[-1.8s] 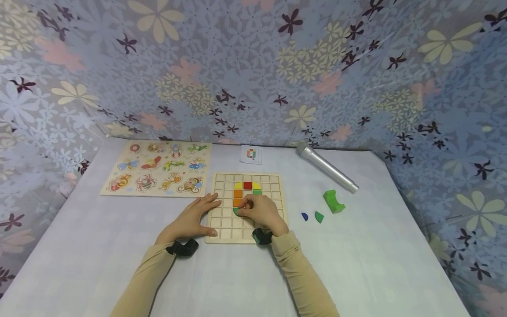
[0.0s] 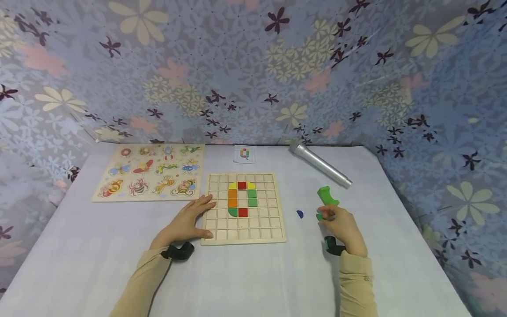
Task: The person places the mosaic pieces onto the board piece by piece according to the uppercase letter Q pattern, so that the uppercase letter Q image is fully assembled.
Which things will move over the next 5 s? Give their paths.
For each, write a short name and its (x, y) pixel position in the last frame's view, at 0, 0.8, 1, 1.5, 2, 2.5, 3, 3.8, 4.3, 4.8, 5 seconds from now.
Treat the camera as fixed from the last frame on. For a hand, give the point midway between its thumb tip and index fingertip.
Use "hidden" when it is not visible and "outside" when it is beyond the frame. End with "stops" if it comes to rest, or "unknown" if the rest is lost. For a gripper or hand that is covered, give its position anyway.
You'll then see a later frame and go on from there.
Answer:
green quarter-circle mosaic piece: (320, 217) (296, 199) (289, 205) (292, 201) (296, 199) (297, 201) (279, 201) (252, 212) stops
right hand: (324, 216) (298, 198) (295, 199) (300, 194) (302, 194) (302, 194) (289, 196) (260, 208) (265, 203) (262, 204) (281, 196)

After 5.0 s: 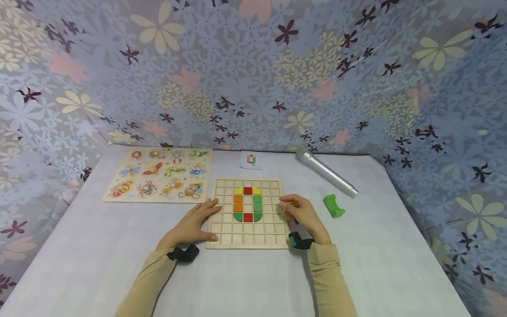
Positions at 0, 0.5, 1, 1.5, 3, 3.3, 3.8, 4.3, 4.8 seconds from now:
blue semicircle mosaic piece: (297, 220) (297, 220) (292, 222) (289, 212) (289, 209) (285, 211) (272, 221) (261, 228) (259, 229)
right hand: (286, 202) (302, 214) (299, 216) (293, 210) (294, 206) (290, 207) (277, 215) (266, 221) (264, 222)

